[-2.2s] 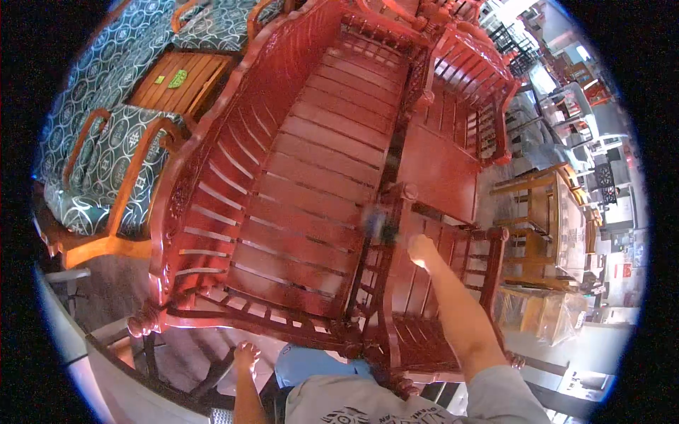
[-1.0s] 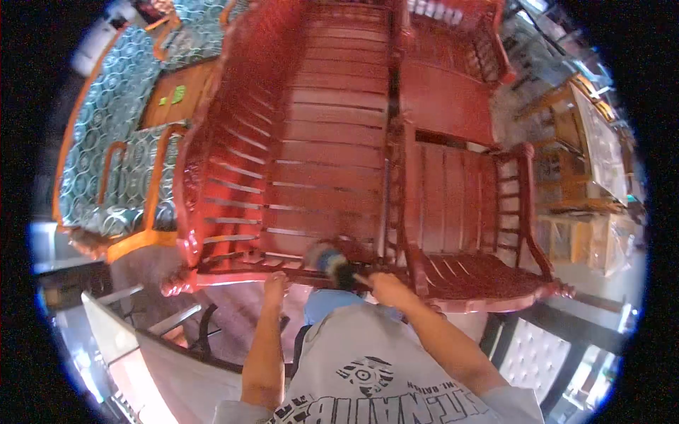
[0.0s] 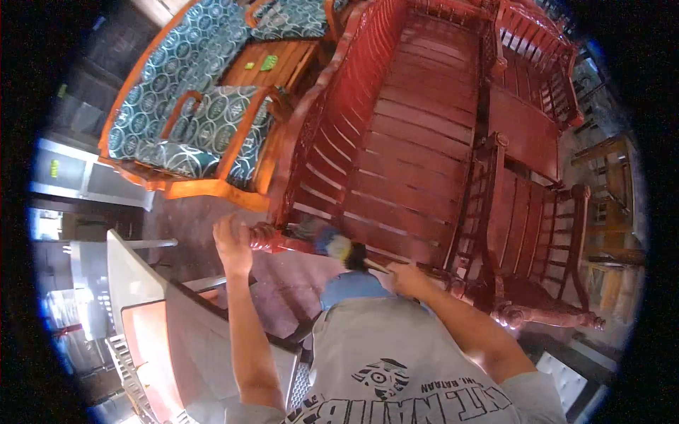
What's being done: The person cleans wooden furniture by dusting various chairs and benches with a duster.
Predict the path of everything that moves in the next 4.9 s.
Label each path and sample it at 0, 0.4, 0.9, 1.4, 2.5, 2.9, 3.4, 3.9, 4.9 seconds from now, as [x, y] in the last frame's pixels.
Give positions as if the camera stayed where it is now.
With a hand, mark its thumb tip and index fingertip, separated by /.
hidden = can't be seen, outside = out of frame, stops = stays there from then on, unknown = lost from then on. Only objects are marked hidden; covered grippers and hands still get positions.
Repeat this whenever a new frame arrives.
multicolored duster: [339, 248] [354, 235] [438, 260] [457, 262] [323, 266] [342, 266] [379, 280] [348, 280] [278, 268]
left hand: [244, 226]/[236, 216] [257, 211]/[254, 207] [259, 215]/[257, 212] [260, 211]/[258, 210] [238, 219]/[239, 218] [238, 222]/[240, 219] [240, 225]/[241, 220] [238, 222]/[240, 218] [248, 221]/[242, 219]
right hand: [399, 276]/[397, 271] [388, 270]/[388, 266] [444, 283]/[445, 284] [462, 284]/[465, 288] [368, 285]/[376, 281] [389, 289]/[394, 286] [431, 304]/[433, 300] [391, 299]/[403, 297] [337, 293]/[348, 293]

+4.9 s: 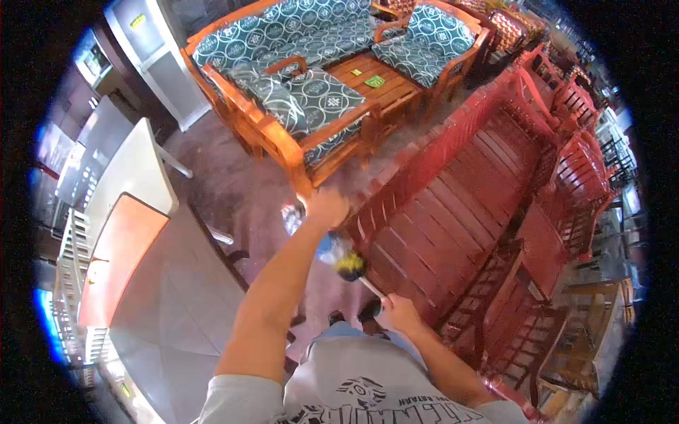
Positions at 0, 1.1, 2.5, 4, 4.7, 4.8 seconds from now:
multicolored duster: [336, 254] [363, 121] [369, 128] [430, 153] [433, 158] [401, 205]
left hand: [347, 201]/[336, 195] [258, 198]/[257, 197] [295, 168]/[297, 167] [433, 144]/[437, 139] [446, 131]/[444, 121] [447, 131]/[444, 121]
right hand: [383, 299]/[387, 303] [379, 138]/[387, 139] [398, 145]/[403, 150] [386, 206]/[387, 207] [401, 185]/[400, 189] [378, 213]/[375, 218]

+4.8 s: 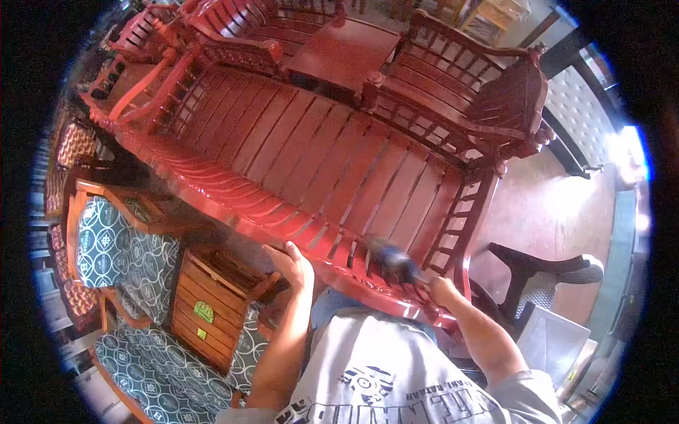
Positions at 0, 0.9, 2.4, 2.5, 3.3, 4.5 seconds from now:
multicolored duster: [395, 262] [314, 213] [136, 150] [163, 175] [207, 158] [109, 119]
left hand: [288, 241]/[264, 245] [242, 325]/[245, 326] [177, 250]/[179, 251] [171, 250]/[174, 251] [151, 230]/[154, 230] [124, 205]/[127, 206]
right hand: [422, 287]/[424, 287] [353, 249]/[352, 247] [186, 171]/[186, 170] [210, 187]/[210, 184] [219, 172]/[221, 173] [129, 125]/[133, 125]

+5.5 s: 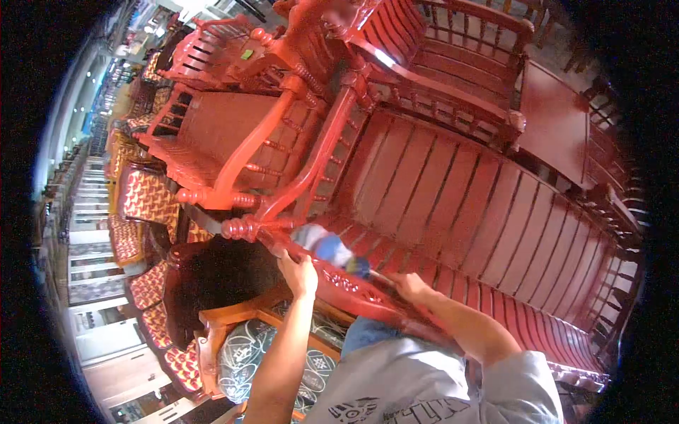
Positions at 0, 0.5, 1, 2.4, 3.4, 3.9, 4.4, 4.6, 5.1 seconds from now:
multicolored duster: [334, 252] [348, 219] [267, 229] [227, 243] [277, 251] [274, 226] [278, 218] [294, 224] [265, 182]
left hand: [303, 254]/[284, 247] [305, 259]/[284, 250] [304, 264]/[291, 252] [235, 286]/[237, 278] [300, 267]/[301, 268] [269, 246]/[273, 242] [276, 236]/[282, 234] [293, 240]/[297, 241] [263, 205]/[267, 206]
right hand: [399, 282]/[398, 279] [376, 253]/[374, 253] [325, 253]/[327, 246] [279, 266]/[278, 251] [329, 233]/[336, 226] [265, 182]/[288, 177] [291, 195]/[297, 187] [291, 193]/[297, 187] [287, 188]/[297, 185]

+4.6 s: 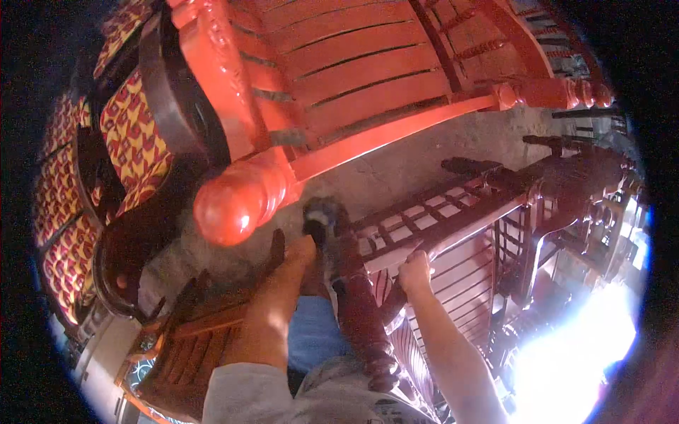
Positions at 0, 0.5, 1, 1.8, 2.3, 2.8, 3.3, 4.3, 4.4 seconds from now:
multicolored duster: [317, 219] [362, 187] [498, 214] [503, 173] [473, 178] [451, 222] [442, 270] [530, 244] [511, 251]
left hand: [310, 247]/[308, 244] [343, 233]/[342, 231] [471, 270]/[463, 260] [427, 123]/[421, 113] [428, 121]/[421, 112] [430, 121]/[423, 114] [427, 137]/[438, 114] [486, 148]/[480, 142] [491, 139]/[485, 136]
right hand: [406, 265]/[413, 257] [408, 258]/[416, 258] [460, 303]/[466, 291] [479, 218]/[479, 215] [451, 226]/[453, 228] [463, 260]/[464, 253] [452, 331]/[451, 322] [491, 285]/[488, 278] [485, 279]/[480, 272]

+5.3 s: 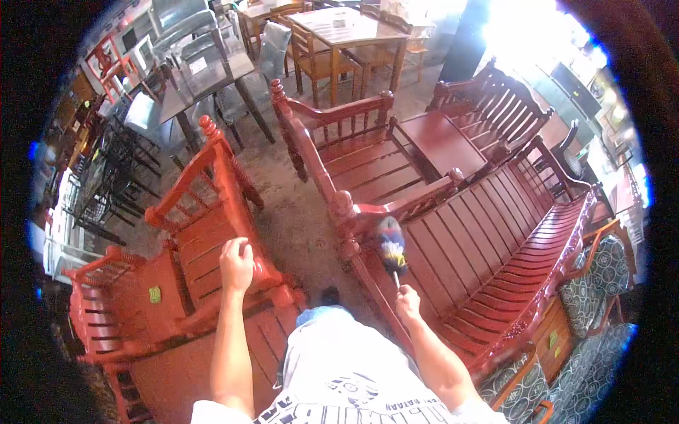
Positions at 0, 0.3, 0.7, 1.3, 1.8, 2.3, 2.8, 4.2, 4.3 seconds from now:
multicolored duster: [393, 250] [378, 241] [401, 227] [393, 211] [336, 204] [322, 228] [340, 241] [437, 199] [428, 205]
left hand: [247, 245]/[245, 239] [258, 247]/[254, 243] [259, 247]/[254, 246] [254, 240]/[249, 238] [255, 240]/[250, 239] [257, 244]/[253, 242] [265, 238]/[260, 235] [366, 201]/[366, 197] [366, 201]/[367, 196]
right hand: [397, 293]/[396, 290] [397, 287]/[397, 284] [411, 276]/[411, 271] [406, 257]/[405, 251] [349, 275]/[350, 274] [341, 273]/[343, 279] [383, 297]/[386, 295] [406, 205]/[399, 206] [405, 208]/[398, 206]

